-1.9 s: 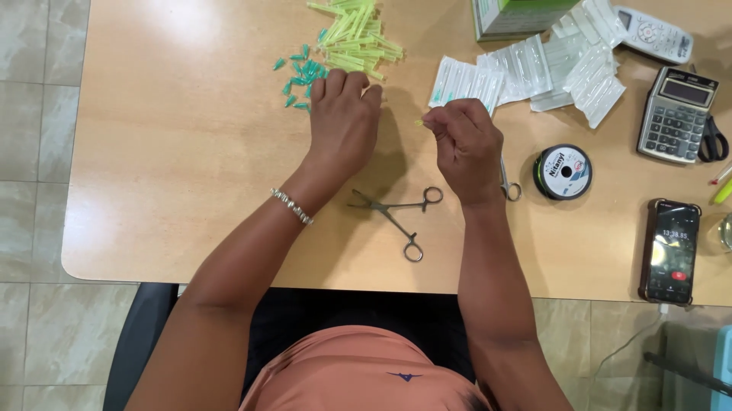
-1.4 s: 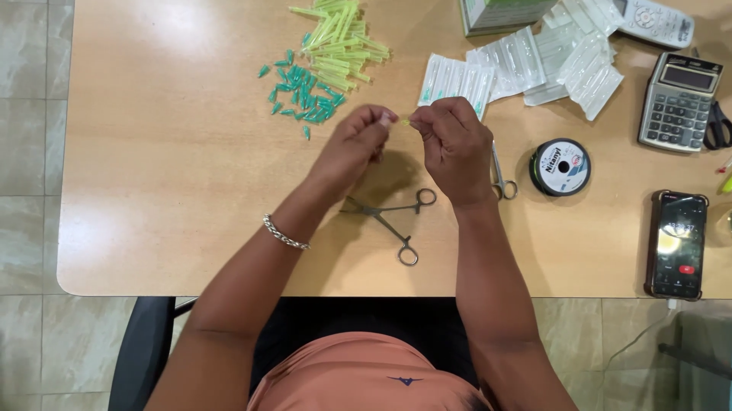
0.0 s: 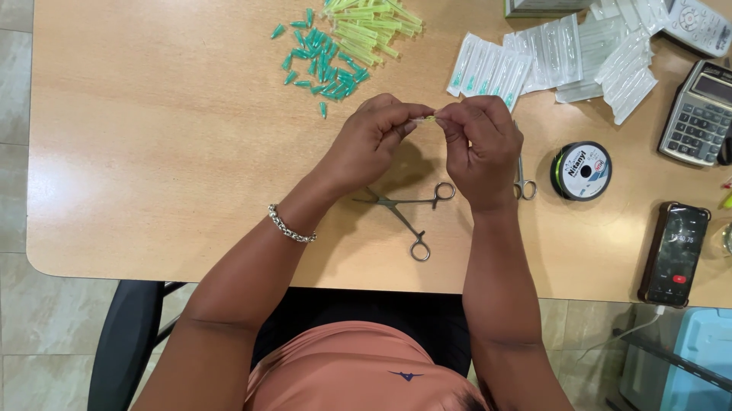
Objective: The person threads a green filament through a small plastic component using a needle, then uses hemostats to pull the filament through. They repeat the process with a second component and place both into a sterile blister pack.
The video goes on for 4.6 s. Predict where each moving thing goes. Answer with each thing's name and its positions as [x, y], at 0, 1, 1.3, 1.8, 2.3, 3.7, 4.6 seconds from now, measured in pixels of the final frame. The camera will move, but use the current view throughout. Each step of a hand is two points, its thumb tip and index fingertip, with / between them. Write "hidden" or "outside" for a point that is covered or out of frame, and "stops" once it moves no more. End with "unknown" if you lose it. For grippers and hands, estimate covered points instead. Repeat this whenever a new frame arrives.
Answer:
left hand: [411, 124]/[431, 110] [412, 122]/[416, 119] [410, 124]/[416, 124] [408, 118]/[427, 114] [416, 126]/[419, 128] [412, 125]/[422, 106] [369, 34]/[377, 31]
right hand: [444, 109]/[441, 114] [430, 114]/[428, 115] [422, 123]/[425, 114] [418, 136]/[432, 97] [422, 140]/[430, 113] [422, 123]/[428, 119] [548, 90]/[550, 78]

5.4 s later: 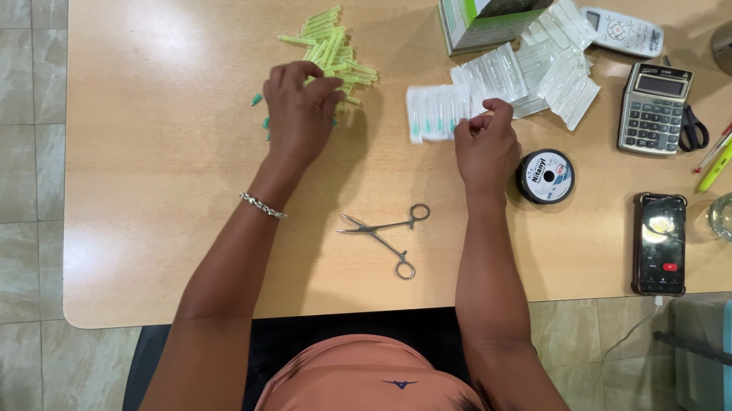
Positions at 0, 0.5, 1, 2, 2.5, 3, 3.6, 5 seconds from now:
blister strip of green-hub needles: [440, 113] [385, 165] [371, 170] [373, 168] [374, 166] [376, 165] [375, 158] [385, 139]
left hand: [338, 89]/[340, 82] [389, 158]/[385, 134] [368, 145]/[370, 146] [379, 148]/[380, 144] [379, 143]/[381, 143] [379, 140]/[382, 142] [379, 137]/[380, 125] [381, 141]/[382, 133]
right hand: [467, 125]/[486, 107] [411, 151]/[426, 130] [397, 143]/[398, 162] [398, 143]/[408, 166] [393, 135]/[409, 164] [385, 132]/[410, 162] [389, 138]/[394, 160] [388, 133]/[395, 154]

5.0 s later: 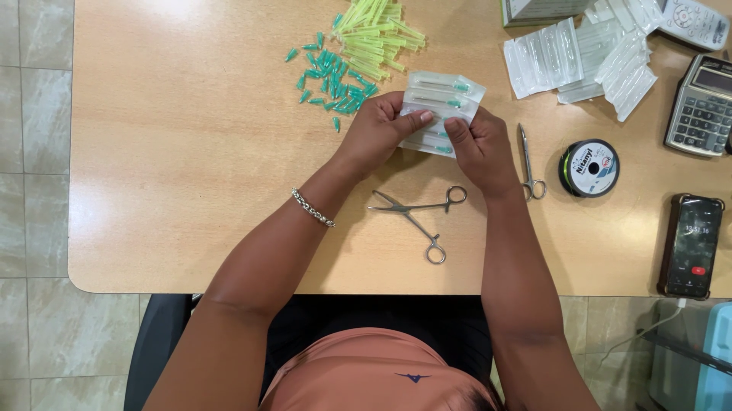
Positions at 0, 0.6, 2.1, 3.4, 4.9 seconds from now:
blister strip of green-hub needles: [439, 113] [435, 109] [436, 102] [437, 98] [432, 81]
right hand: [447, 106]/[447, 131] [439, 107]/[462, 140] [446, 108]/[456, 132] [443, 113]/[467, 144] [482, 106]/[476, 103]

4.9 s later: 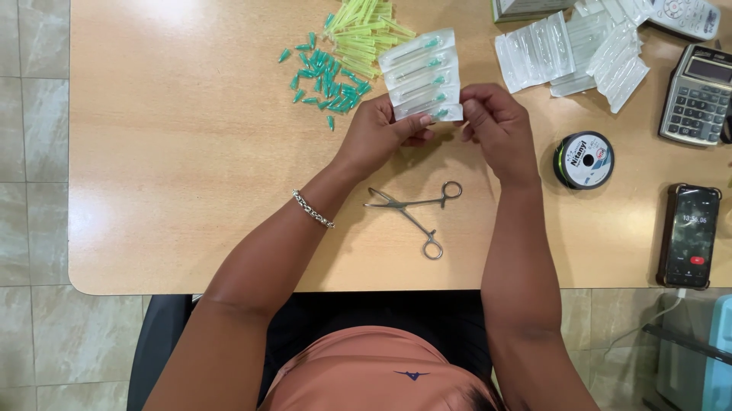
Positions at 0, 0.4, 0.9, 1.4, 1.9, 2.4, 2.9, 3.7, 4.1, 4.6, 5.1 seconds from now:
blister strip of green-hub needles: [422, 78] [430, 90] [428, 84] [430, 84] [407, 71] [426, 99] [433, 106] [412, 90] [421, 110] [424, 121] [422, 127]
capped needle with green hub: hidden hidden hidden hidden [449, 108] hidden hidden [434, 155] [434, 155] hidden hidden
left hand: [431, 120]/[427, 111] [434, 127]/[427, 125] [428, 113]/[433, 109] [423, 110]/[428, 102] [406, 100]/[410, 94] [421, 122]/[428, 115] [433, 138]/[433, 119] [387, 90]/[401, 89] [399, 103]/[406, 114] [405, 111]/[415, 114] [406, 116]/[419, 112]
right hand: [472, 101]/[466, 98] [452, 108]/[456, 101] [444, 115]/[456, 99] [449, 107]/[462, 97] [451, 111]/[457, 99] [456, 101]/[457, 80] [454, 97]/[456, 86] [453, 106]/[453, 99] [460, 98]/[460, 81] [453, 103]/[460, 79] [455, 104]/[451, 98]

